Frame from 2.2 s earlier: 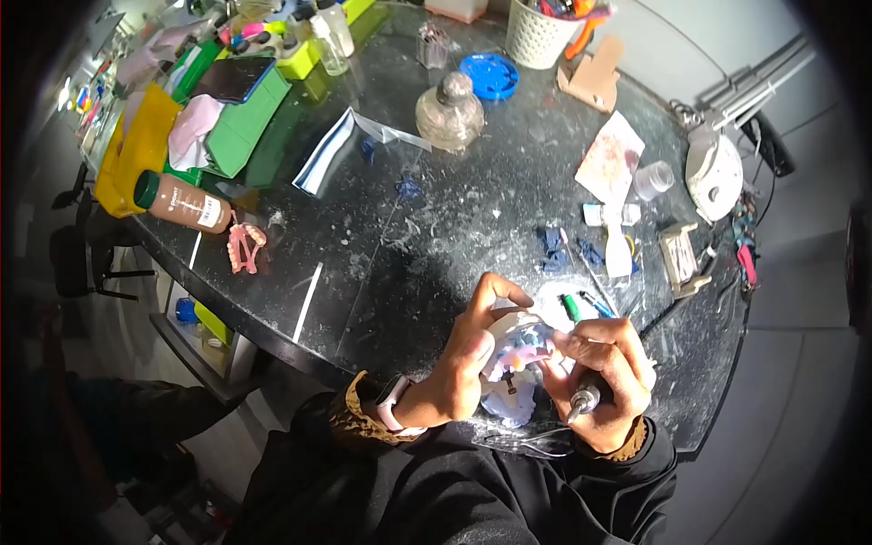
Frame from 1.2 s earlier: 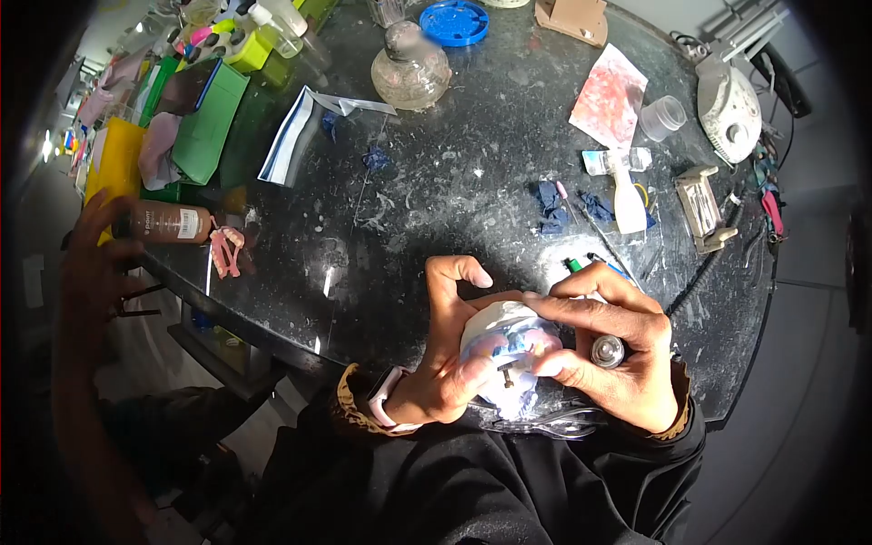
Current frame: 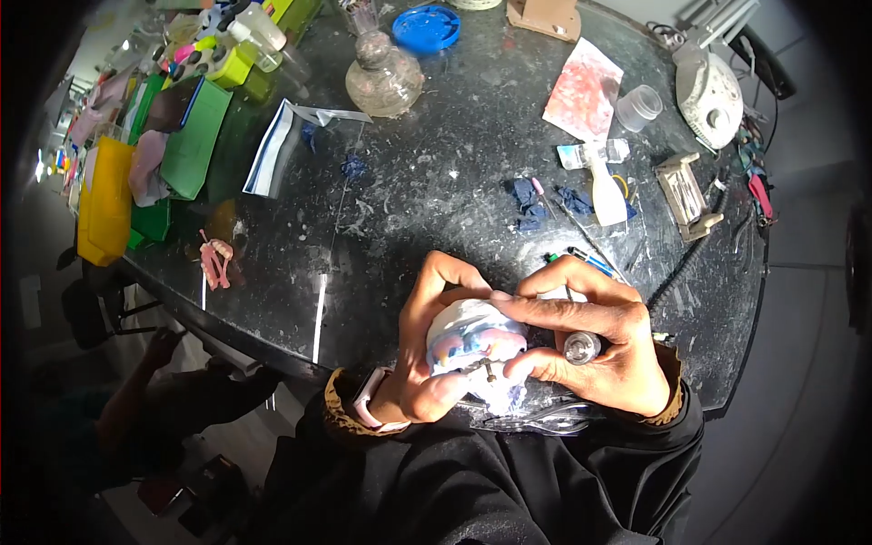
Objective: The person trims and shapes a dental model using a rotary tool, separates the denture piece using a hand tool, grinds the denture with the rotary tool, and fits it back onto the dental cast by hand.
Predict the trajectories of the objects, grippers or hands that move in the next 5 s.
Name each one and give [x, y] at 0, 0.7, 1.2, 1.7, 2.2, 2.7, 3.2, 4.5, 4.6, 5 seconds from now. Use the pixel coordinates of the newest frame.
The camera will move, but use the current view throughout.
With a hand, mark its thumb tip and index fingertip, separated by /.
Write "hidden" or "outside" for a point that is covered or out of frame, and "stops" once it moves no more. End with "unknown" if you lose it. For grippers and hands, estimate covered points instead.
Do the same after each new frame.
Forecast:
hinged dental cast with denture: [476, 345] [477, 355] [477, 360] [474, 361] [476, 360] [475, 359] [472, 360] [483, 373] [481, 365] [471, 349]
corded rotary tool handpiece: [583, 347] [584, 363] [592, 359] [582, 383] [591, 367] [590, 364] [586, 378] [588, 371] [584, 365] [574, 365]
left hand: [473, 370]/[472, 286] [496, 371]/[473, 307] [484, 395]/[478, 320] [490, 380]/[470, 321] [453, 399]/[482, 315] [450, 386]/[476, 331] [496, 388]/[475, 326] [490, 409]/[478, 339] [484, 397]/[473, 330] [483, 374]/[464, 318]
right hand: [517, 383]/[503, 306] [526, 383]/[513, 328] [530, 396]/[515, 335] [519, 385]/[514, 338] [522, 389]/[515, 336] [517, 388]/[513, 335] [518, 380]/[517, 339] [519, 410]/[503, 338] [519, 400]/[503, 329] [512, 384]/[500, 316]

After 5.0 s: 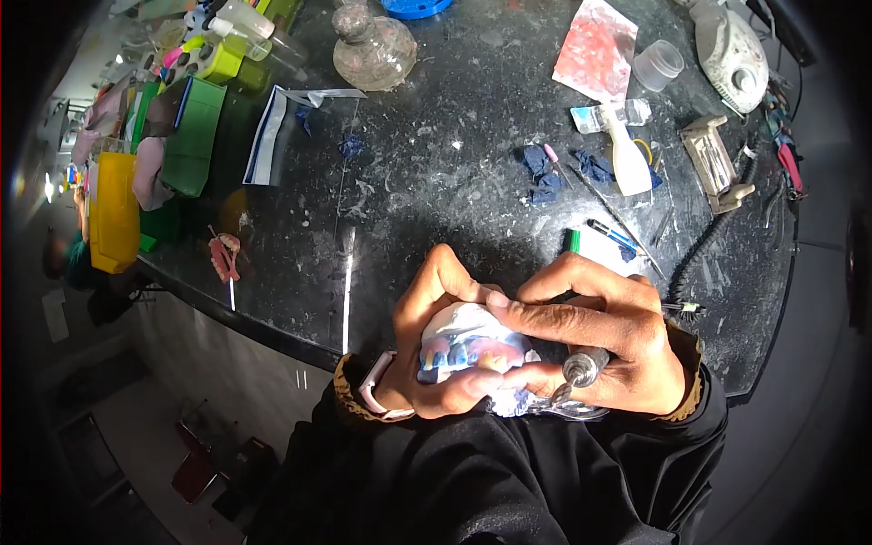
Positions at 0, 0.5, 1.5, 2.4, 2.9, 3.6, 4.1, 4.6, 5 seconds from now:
hinged dental cast with denture: [471, 345] [470, 358] [480, 373] [497, 345] [504, 369] [499, 381] [466, 327] [468, 326] [474, 335]
corded rotary tool handpiece: [586, 365] [587, 387] [599, 384] [610, 344] [614, 374] [611, 392] [591, 361] [596, 367] [598, 370]
left hand: [482, 374]/[467, 307] [493, 389]/[467, 325] [481, 431]/[488, 335] [469, 386]/[452, 267] [492, 427]/[465, 308] [500, 436]/[447, 329] [460, 368]/[440, 260] [473, 343]/[454, 277] [484, 349]/[456, 281]
right hand: [517, 383]/[501, 309] [519, 383]/[506, 325] [505, 399]/[509, 340] [525, 405]/[509, 286] [531, 414]/[503, 322] [575, 396]/[503, 336] [520, 390]/[504, 291] [510, 387]/[507, 295] [509, 395]/[506, 301]

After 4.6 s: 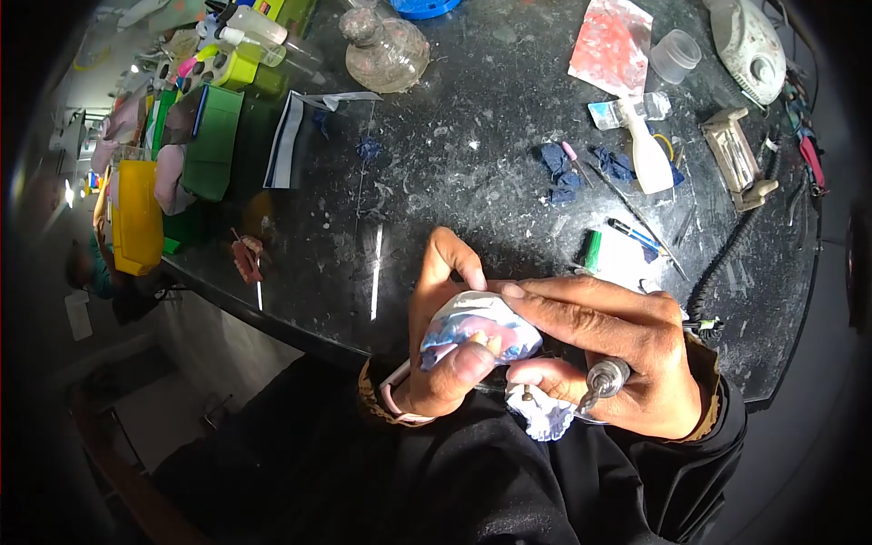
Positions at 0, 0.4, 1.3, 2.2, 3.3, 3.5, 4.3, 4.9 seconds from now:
hinged dental cast with denture: [480, 331] [485, 340] [483, 364] [489, 358] [491, 358] [489, 362] [456, 327] [455, 296]
corded rotary tool handpiece: [608, 376] [610, 381] [611, 391] [631, 399] [624, 388] [622, 392] [801, 122] [769, 177]
blue-handled carving knife: [635, 236] [635, 236] [635, 236] [635, 236] [635, 236] [635, 236] [635, 236] [643, 274]
left hand: [481, 349]/[469, 281] [494, 356]/[470, 285] [470, 450]/[455, 309] [365, 414]/[442, 281] [360, 419]/[465, 298] [376, 434]/[465, 306] [318, 290]/[443, 269] [352, 271]/[448, 255]
right hand: [520, 393]/[518, 300] [518, 401]/[517, 307] [521, 409]/[510, 325] [535, 395]/[524, 318] [538, 377]/[519, 309] [536, 381]/[517, 315] [808, 113]/[824, 122] [650, 248]/[645, 218]

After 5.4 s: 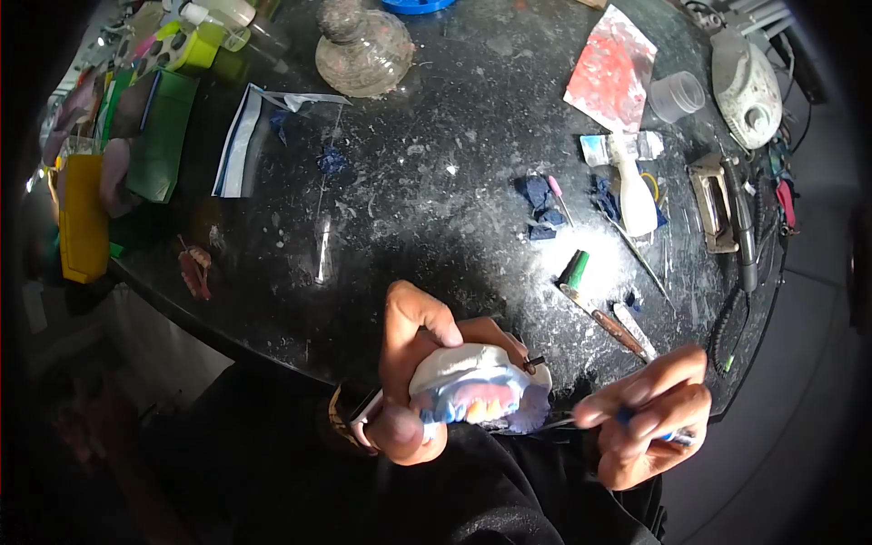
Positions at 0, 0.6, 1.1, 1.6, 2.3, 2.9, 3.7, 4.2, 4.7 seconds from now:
hinged dental cast with denture: [470, 387] [481, 422] [482, 421] [480, 404] [494, 410] [509, 454] [490, 435] [496, 429] [494, 423]
blue-handled carving knife: [638, 424] [608, 459] [616, 453] [595, 467] [608, 463] [607, 478] [624, 498] [594, 491] [601, 475]
left hand: [387, 421]/[446, 314] [419, 476]/[448, 344] [417, 468]/[455, 344] [425, 428]/[462, 327] [461, 402]/[489, 359] [466, 412]/[505, 374] [433, 461]/[481, 360] [441, 461]/[482, 351] [446, 451]/[477, 348]
right hand: [609, 445]/[630, 431] [553, 477]/[571, 445] [564, 467]/[577, 436] [523, 470]/[554, 443] [567, 448]/[573, 438] [570, 455]/[573, 440] [558, 486]/[577, 496] [540, 476]/[547, 486] [543, 495]/[562, 481]

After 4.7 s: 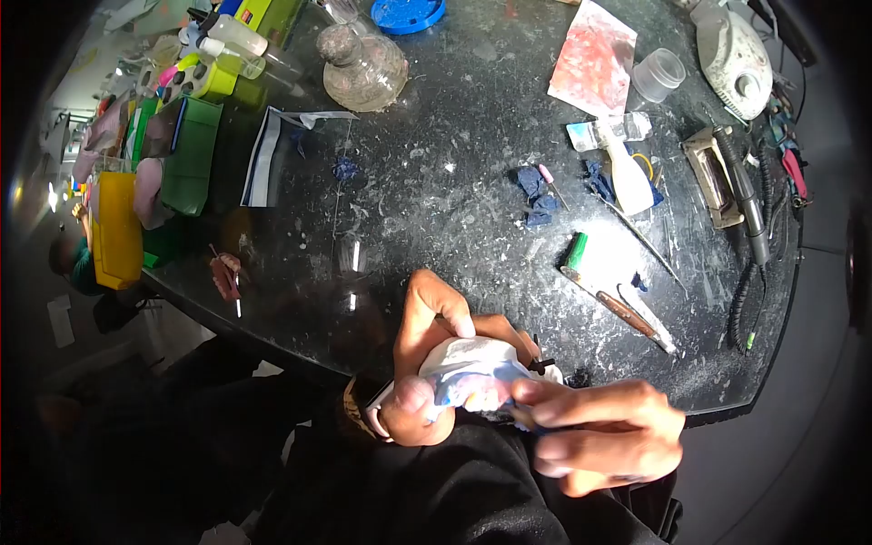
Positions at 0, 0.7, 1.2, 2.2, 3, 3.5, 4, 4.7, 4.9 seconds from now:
hinged dental cast with denture: [474, 377] [476, 382] [479, 404] [500, 397] [504, 465] [528, 445] [472, 460] [464, 456] [414, 458]
blue-handled carving knife: [590, 441] [596, 410] [627, 248] [607, 251] stops
left hand: [417, 389]/[465, 313] [416, 408]/[457, 321] [423, 398]/[458, 329] [476, 374]/[479, 328] [492, 539]/[481, 384] [540, 488]/[489, 455] [484, 503]/[424, 414] [446, 513]/[436, 386] [332, 479]/[403, 373]
right hand: [536, 467]/[552, 448] [549, 436]/[560, 409] [642, 324]/[625, 266] [537, 402]/[540, 375] [540, 500]/[550, 438] [547, 456]/[569, 404] [497, 481]/[511, 452] [460, 487]/[483, 443] [422, 517]/[458, 459]

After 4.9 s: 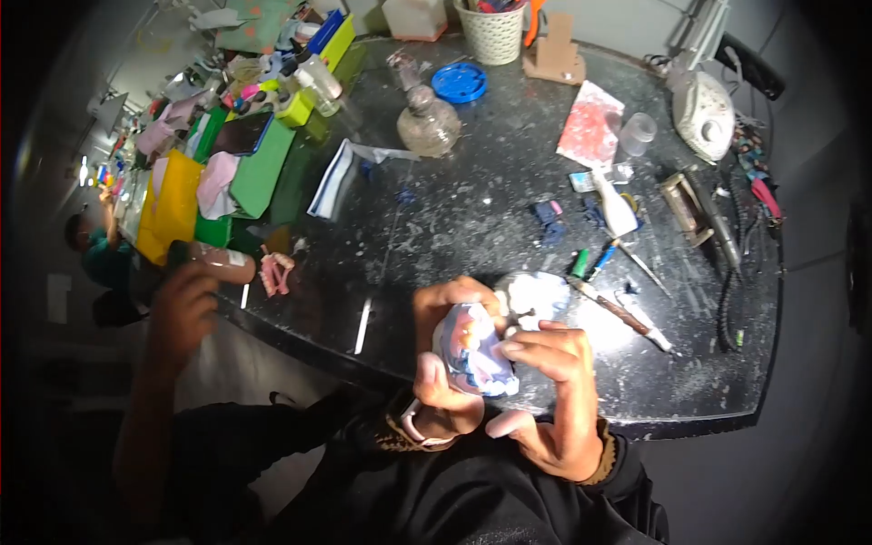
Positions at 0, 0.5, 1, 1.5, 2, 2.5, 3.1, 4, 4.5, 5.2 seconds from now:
hinged dental cast with denture: [477, 350] [459, 380] [490, 431] [505, 424] [525, 402] [524, 405] [522, 403] [518, 404] [518, 407] [511, 321]
left hand: [409, 362]/[471, 289] [387, 377]/[472, 330] [479, 407]/[526, 406] [512, 375]/[529, 404] [540, 373]/[554, 380] [534, 390]/[554, 372] [534, 394]/[553, 369] [539, 375]/[550, 389] [531, 388]/[548, 380] [519, 345]/[481, 260]
right hand: [471, 434]/[511, 350] [442, 462]/[479, 391] [514, 435]/[528, 406] [531, 414]/[539, 391] [556, 383]/[563, 369] [552, 385]/[549, 366] [551, 389]/[543, 360] [554, 402]/[548, 361] [547, 397]/[543, 356] [541, 381]/[608, 320]

